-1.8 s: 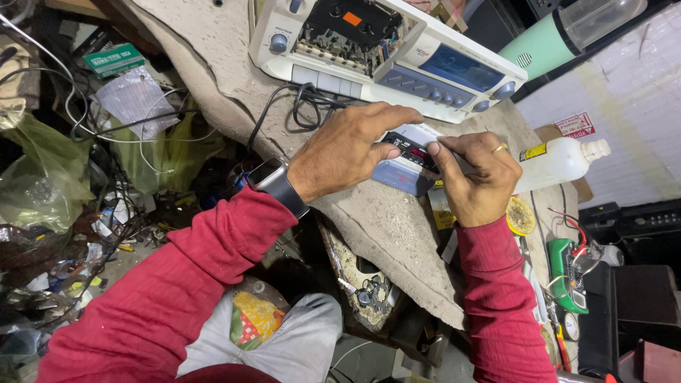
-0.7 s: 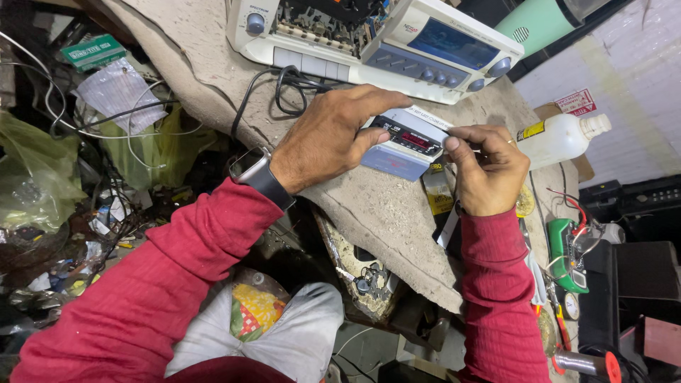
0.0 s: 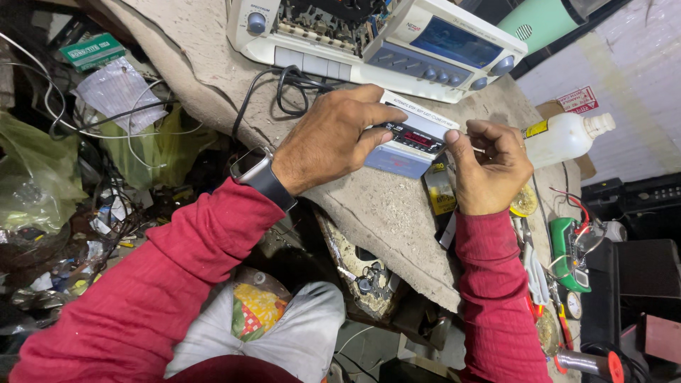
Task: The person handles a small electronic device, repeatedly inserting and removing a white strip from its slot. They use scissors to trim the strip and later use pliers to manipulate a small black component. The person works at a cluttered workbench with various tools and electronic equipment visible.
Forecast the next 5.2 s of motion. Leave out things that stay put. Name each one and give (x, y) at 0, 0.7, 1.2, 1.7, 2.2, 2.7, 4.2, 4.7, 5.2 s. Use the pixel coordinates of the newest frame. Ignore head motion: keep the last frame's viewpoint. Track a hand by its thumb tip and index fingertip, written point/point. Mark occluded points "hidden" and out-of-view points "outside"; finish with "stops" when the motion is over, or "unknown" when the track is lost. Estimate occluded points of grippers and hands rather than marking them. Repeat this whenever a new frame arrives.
white plastic strip: (428, 126) (430, 127) (429, 127) (425, 128) (424, 125) (447, 119) (424, 126) (425, 127) (429, 131)
left hand: (387, 136)/(400, 115) (386, 137)/(403, 112) (388, 130)/(400, 114) (387, 123)/(393, 71) (386, 117)/(386, 83) (384, 124)/(389, 62) (387, 130)/(405, 94) (392, 126)/(404, 96) (390, 129)/(404, 117)
right hand: (452, 134)/(471, 126) (442, 145)/(460, 124) (442, 143)/(456, 127) (441, 144)/(456, 129) (440, 144)/(464, 132) (490, 138)/(489, 135) (453, 150)/(453, 143) (451, 150)/(454, 142) (447, 148)/(452, 136)

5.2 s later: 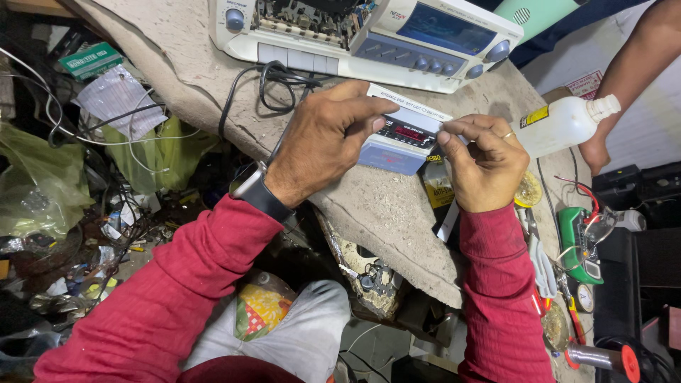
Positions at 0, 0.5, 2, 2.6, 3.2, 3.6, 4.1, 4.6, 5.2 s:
left hand: (380, 120)/(394, 107) (383, 125)/(390, 109) (385, 122)/(388, 110) (380, 125)/(390, 101) (381, 127)/(376, 74) (383, 128)/(389, 82) (383, 131)/(390, 101) stops
right hand: (443, 137)/(447, 125) (444, 132)/(454, 122) (429, 139)/(446, 113) (430, 134)/(438, 112) (444, 128)/(449, 123) (441, 128)/(448, 121) (439, 132)/(446, 119) (439, 130)/(447, 118) (442, 128)/(457, 114)

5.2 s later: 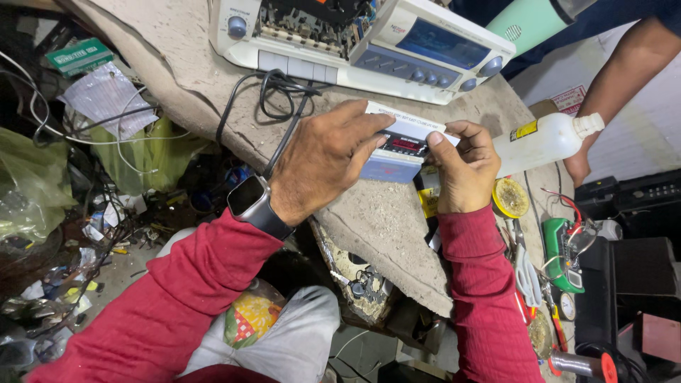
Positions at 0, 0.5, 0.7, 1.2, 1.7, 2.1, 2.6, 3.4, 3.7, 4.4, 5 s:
white plastic strip: (416, 130) (413, 128) (413, 127) (399, 126) (390, 124) (390, 127) (391, 129) (408, 133) (408, 128) stops
left hand: (380, 141)/(387, 116) (381, 142)/(386, 117) (380, 141)/(387, 117) (382, 143)/(388, 123) (385, 136)/(372, 81) (377, 124)/(371, 114) (377, 126)/(371, 116) (378, 120)/(360, 117) (379, 120)/(360, 120) (384, 125)/(365, 115) (392, 154)/(370, 90)
right hand: (435, 138)/(449, 125) (434, 133)/(440, 122) (431, 134)/(439, 121) (408, 125)/(406, 117) (404, 127)/(407, 122) (403, 128)/(407, 124) (402, 135)/(406, 118) (433, 148)/(431, 125) (434, 134)/(439, 118) (434, 133)/(440, 122) (433, 136)/(438, 125)

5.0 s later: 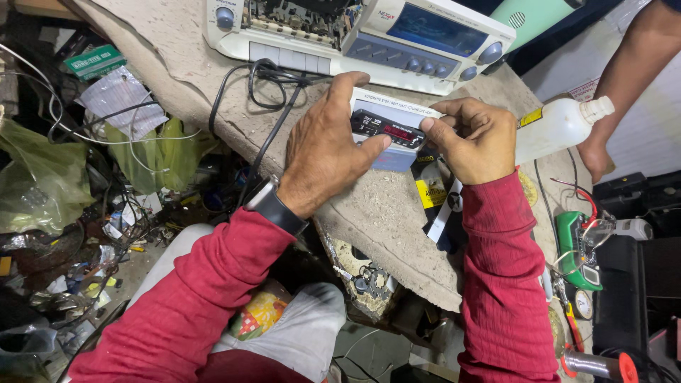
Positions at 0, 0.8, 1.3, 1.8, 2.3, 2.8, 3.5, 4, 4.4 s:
white plastic strip: (400, 115) (408, 122) (414, 119) (406, 118) (406, 119) (409, 118) (418, 118) (402, 113) (397, 115)
left hand: (385, 140)/(360, 76) (388, 141)/(391, 129) (386, 144)/(389, 128) (366, 129)/(358, 80) (362, 116)/(365, 99) (355, 97)/(352, 88) (376, 94)/(374, 80) (373, 118)/(361, 84) (363, 120)/(359, 87)
right hand: (428, 123)/(433, 111) (429, 128)/(431, 115) (421, 135)/(433, 112) (420, 136)/(434, 113) stops

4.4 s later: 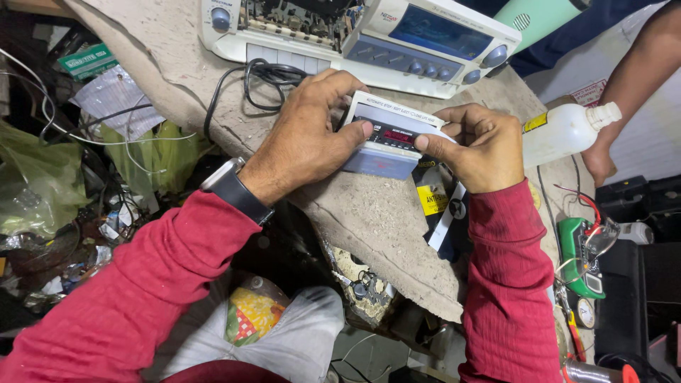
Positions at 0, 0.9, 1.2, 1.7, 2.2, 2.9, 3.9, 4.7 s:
white and blue cassette door panel with black display module: (388, 135) (400, 124) (399, 123) (399, 125) (400, 127) (396, 124) (395, 127) (401, 129)
white plastic strip: (404, 122) (418, 108) (414, 108) (415, 109) (415, 112) (414, 111) (410, 111) (417, 117)
left hand: (371, 127)/(367, 93) (380, 108)/(377, 74) (379, 108)/(374, 74) (380, 113)/(374, 78) (380, 116)/(375, 77) (387, 127)/(378, 70) (386, 121)/(382, 91) (396, 127)/(391, 102)
right hand: (422, 143)/(437, 118) (432, 129)/(443, 108) (428, 128)/(444, 107) (429, 129)/(444, 110) (430, 133)/(444, 113) (428, 132)/(445, 111) (451, 132)/(447, 108) (434, 135)/(446, 116)

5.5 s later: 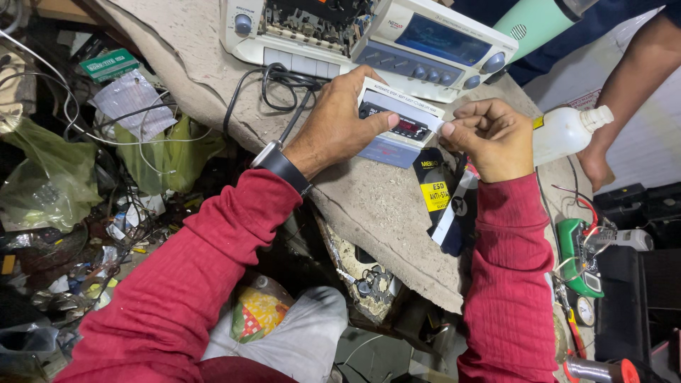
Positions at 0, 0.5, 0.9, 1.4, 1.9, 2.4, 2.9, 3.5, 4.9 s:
white plastic strip: (411, 113) (498, 79) (517, 113) (470, 106) (474, 102) (439, 106) (434, 116) (433, 109) (410, 111)
left hand: (395, 117)/(385, 95) (396, 119)/(386, 81) (396, 119)/(386, 83) (396, 120)/(386, 84) (395, 121)/(385, 84) (397, 121)/(384, 84) (396, 122)/(384, 84) (396, 124)/(384, 84) (382, 102)/(381, 101)
right hand: (446, 126)/(458, 113) (520, 119)/(518, 111) (567, 96)/(558, 104) (522, 104)/(514, 111) (516, 100)/(516, 103) (466, 114)/(483, 92) (456, 123)/(468, 115) (458, 121)/(468, 114) (429, 128)/(436, 114)

